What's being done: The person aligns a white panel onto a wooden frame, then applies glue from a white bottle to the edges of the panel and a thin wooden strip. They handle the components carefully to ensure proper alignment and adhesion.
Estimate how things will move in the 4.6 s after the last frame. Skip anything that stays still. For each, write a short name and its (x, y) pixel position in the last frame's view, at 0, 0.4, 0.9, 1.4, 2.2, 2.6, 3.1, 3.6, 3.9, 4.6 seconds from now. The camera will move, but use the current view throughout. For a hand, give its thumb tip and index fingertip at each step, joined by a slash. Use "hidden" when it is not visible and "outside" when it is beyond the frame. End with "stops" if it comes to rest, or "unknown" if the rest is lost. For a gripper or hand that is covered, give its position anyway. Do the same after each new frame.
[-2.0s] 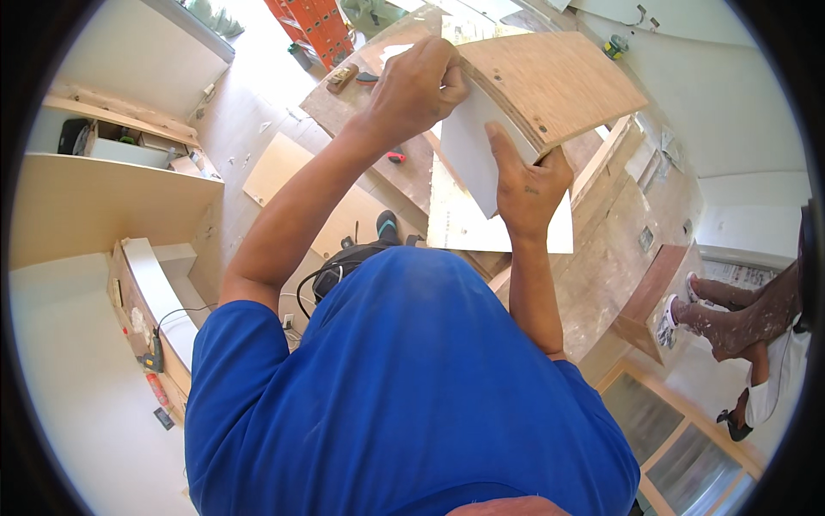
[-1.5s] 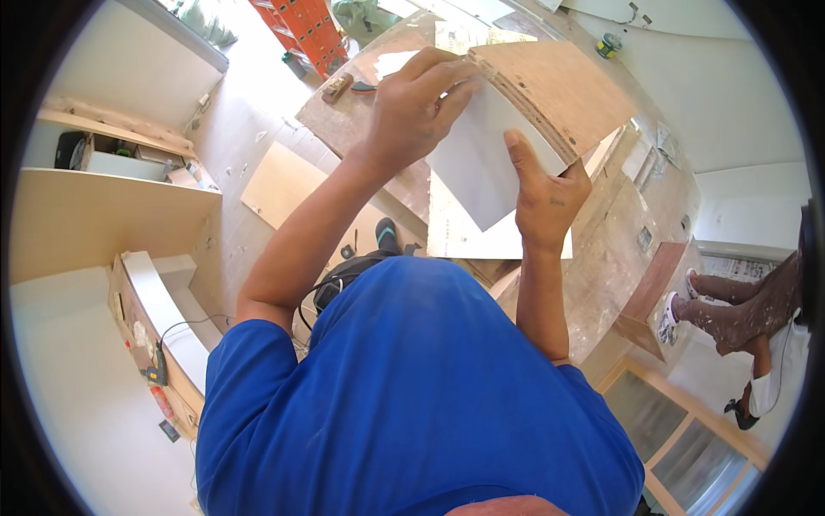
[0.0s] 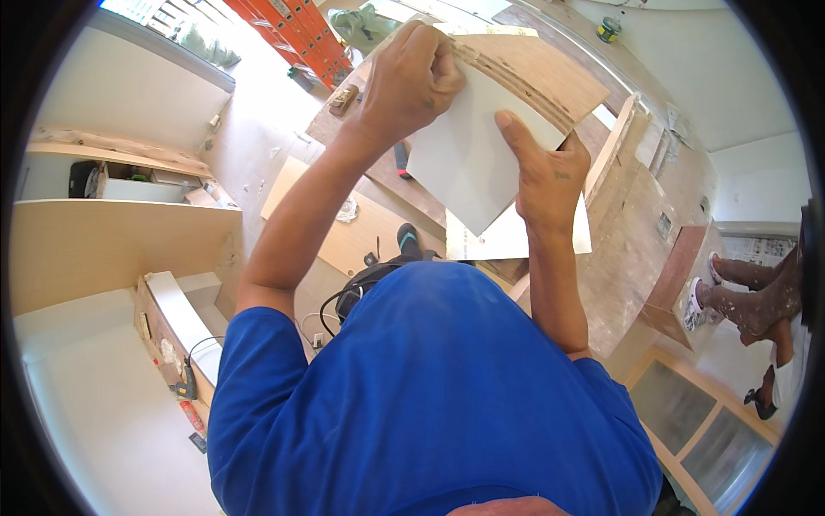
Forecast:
white-faced plywood corner assembly: (490, 129) (481, 143) (479, 156) (478, 161) (482, 145) (482, 141) (467, 187) (465, 223) (467, 226) (468, 239)
left hand: (442, 55)/(436, 52) (453, 68)/(458, 58) (458, 68)/(450, 66) (443, 85)/(451, 70) (393, 21)/(383, 8) (476, 114)/(464, 112) (481, 154)/(469, 148) (492, 201)/(483, 184) (493, 204)/(479, 177) (503, 215)/(486, 179)
right hand: (504, 113)/(515, 105) (511, 117)/(519, 108) (504, 127)/(515, 116) (501, 128)/(510, 117) (503, 122)/(513, 111) (529, 130)/(531, 117) (532, 161)/(546, 147) (532, 205)/(532, 188) (537, 213)/(540, 196) (541, 222)/(543, 222)

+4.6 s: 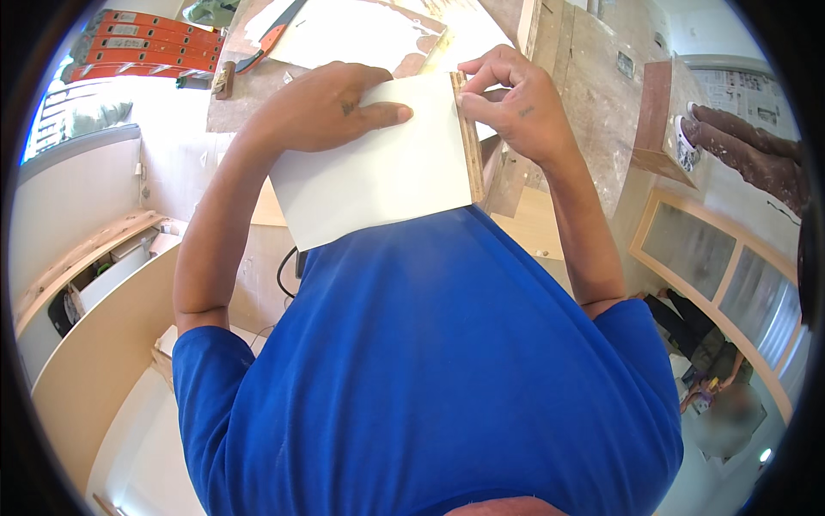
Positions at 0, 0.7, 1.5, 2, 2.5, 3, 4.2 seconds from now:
white-faced plywood corner assembly: (384, 157) (382, 171) (385, 174) (388, 176) (394, 170) (395, 176) (400, 187)
left hand: (410, 112)/(378, 81) (407, 123)/(378, 88) (411, 133)/(379, 97) (413, 132)/(385, 97) (420, 129)/(387, 98) (419, 132)/(389, 105) (427, 147)/(396, 113)
right hand: (465, 100)/(468, 99) (462, 100)/(466, 95) (464, 108)/(467, 108) (465, 109)/(469, 102) (482, 109)/(476, 98) (473, 115)/(476, 108) (482, 130)/(486, 127)

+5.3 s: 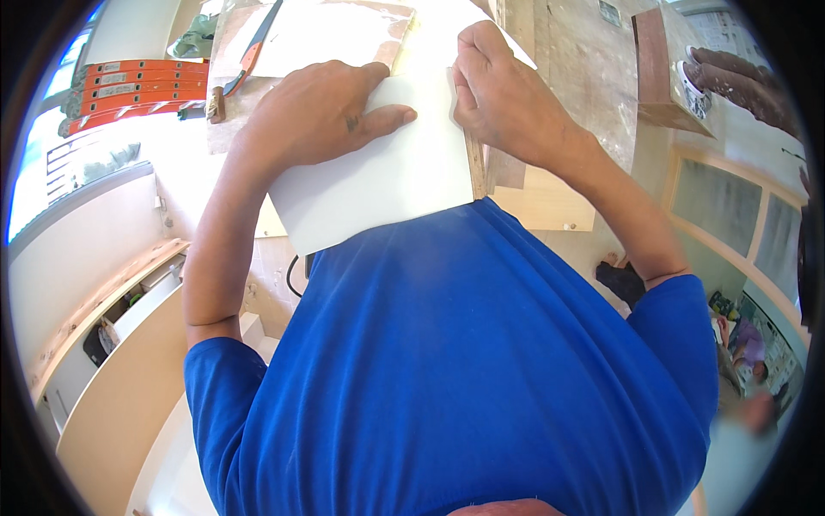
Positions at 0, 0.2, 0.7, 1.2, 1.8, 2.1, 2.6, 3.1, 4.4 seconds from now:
white-faced plywood corner assembly: (384, 161) (385, 161) (380, 163) (387, 169) (379, 178) (351, 196) (341, 194) (336, 170) (364, 155)
left hand: (408, 117)/(376, 82) (406, 118)/(375, 83) (399, 119)/(371, 88) (406, 126)/(374, 94) (411, 142)/(389, 101) (380, 167)/(375, 118) (383, 172)/(411, 139) (424, 157)/(433, 148) (416, 71)/(403, 69)
right hand: (464, 84)/(468, 73) (467, 81)/(466, 72) (486, 74)/(488, 67) (469, 107)/(466, 94) (485, 125)/(491, 123) (467, 165)/(475, 159) (443, 176)/(455, 172) (436, 164)/(454, 160) (431, 164)/(472, 117)

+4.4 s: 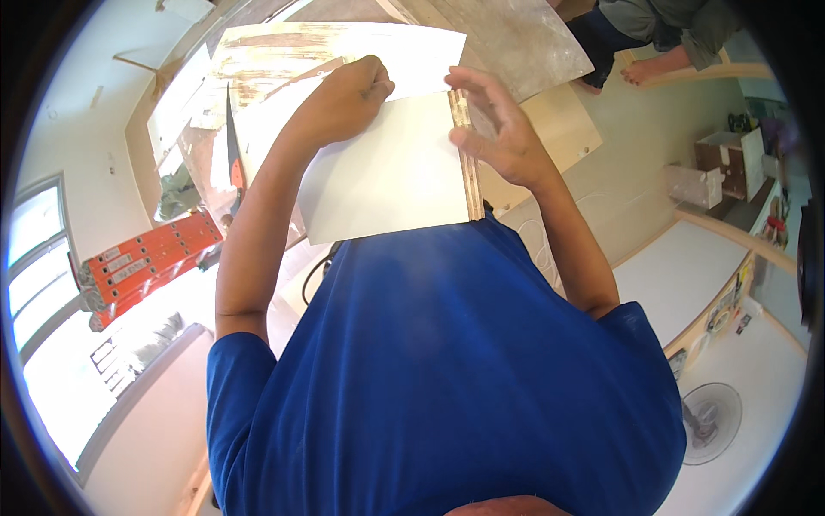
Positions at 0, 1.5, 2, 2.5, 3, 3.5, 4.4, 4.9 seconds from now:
white-faced plywood corner assembly: (393, 168) (396, 166) (389, 170) (378, 182) (376, 200) (375, 217) (571, 240) (668, 255)
left hand: (387, 84)/(376, 90) (387, 87)/(373, 90) (378, 93)/(368, 92) (360, 103)/(350, 104) (364, 121)/(355, 118) (389, 142)/(377, 134) (609, 189)/(602, 183) (697, 243)/(697, 234)
right hand: (450, 136)/(452, 84) (470, 104)/(461, 91) (479, 137)/(453, 117) (474, 192)/(449, 157) (453, 188)/(434, 149) (499, 263)/(496, 226) (633, 224)/(623, 221) (698, 268)/(689, 263)

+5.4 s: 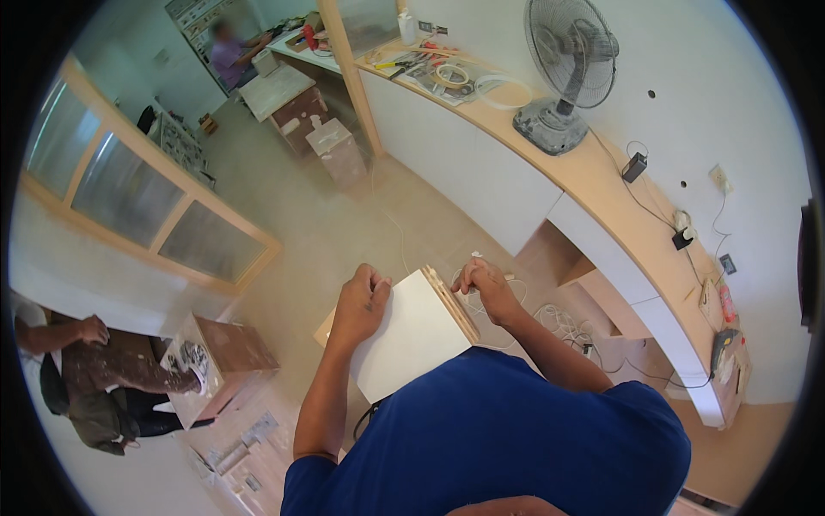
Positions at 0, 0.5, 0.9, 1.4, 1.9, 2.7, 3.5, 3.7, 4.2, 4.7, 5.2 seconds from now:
white-faced plywood corner assembly: (406, 332) (348, 256) (351, 201) (372, 101) (381, 57) (426, 44) (424, 45) (424, 45) (429, 48) (426, 41) (427, 40)
white glue bottle: (407, 27) (407, 27) (407, 27) (407, 27) (407, 27) (407, 27) (407, 27) (407, 27) (407, 27) (410, 31) (384, 13)
roll of masking tape: (451, 75) (451, 75) (451, 75) (451, 75) (452, 75) (471, 62) stops
left hand: (385, 280)/(374, 285) (348, 209)/(349, 206) (353, 158)/(353, 162) (367, 70)/(364, 75) (368, 36)/(371, 41) (408, 35)/(410, 39) (412, 28)/(408, 33) (418, 29)/(408, 32) (403, 30)/(403, 32) (415, 34)/(409, 32) (382, 9)/(394, 15)
right hand: (467, 270)/(462, 281) (382, 225)/(390, 208) (389, 202)/(397, 185) (422, 108)/(424, 102) (440, 89)/(446, 80) (466, 62)/(471, 61) (438, 40)/(438, 46) (439, 40)/(439, 45) (442, 38)/(449, 41) (429, 32)/(437, 27) (398, 4)/(396, 10)

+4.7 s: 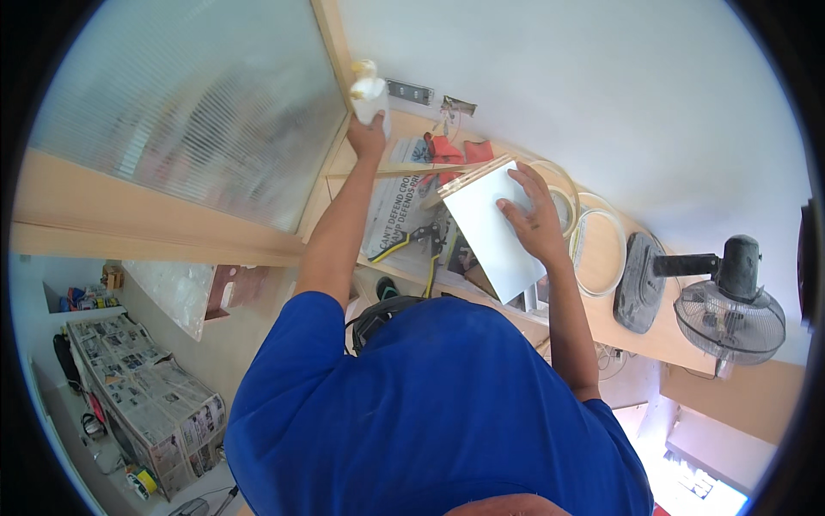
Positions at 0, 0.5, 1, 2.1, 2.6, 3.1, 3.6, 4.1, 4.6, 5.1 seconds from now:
white glue bottle: (370, 103) (430, 253) (427, 263) (422, 114) (371, 137) (342, 135) (326, 133) (404, 114) (446, 102) (454, 88)
left hand: (385, 112)/(366, 105) (395, 208)/(439, 216) (312, 320)/(343, 268) (389, 121)/(339, 88) (398, 151)/(387, 139) (377, 138)/(365, 120) (367, 137)/(357, 127) (417, 127)/(410, 109) (459, 125)/(448, 99) (452, 102)/(441, 95)
right hand: (504, 202)/(514, 172) (484, 219)/(422, 175) (464, 198)/(426, 185) (456, 122)/(452, 100) (428, 128)/(425, 110) (401, 116)/(398, 91) (448, 214)/(462, 191) (507, 178)/(525, 151) (479, 103)/(472, 93) (481, 90)/(474, 83)

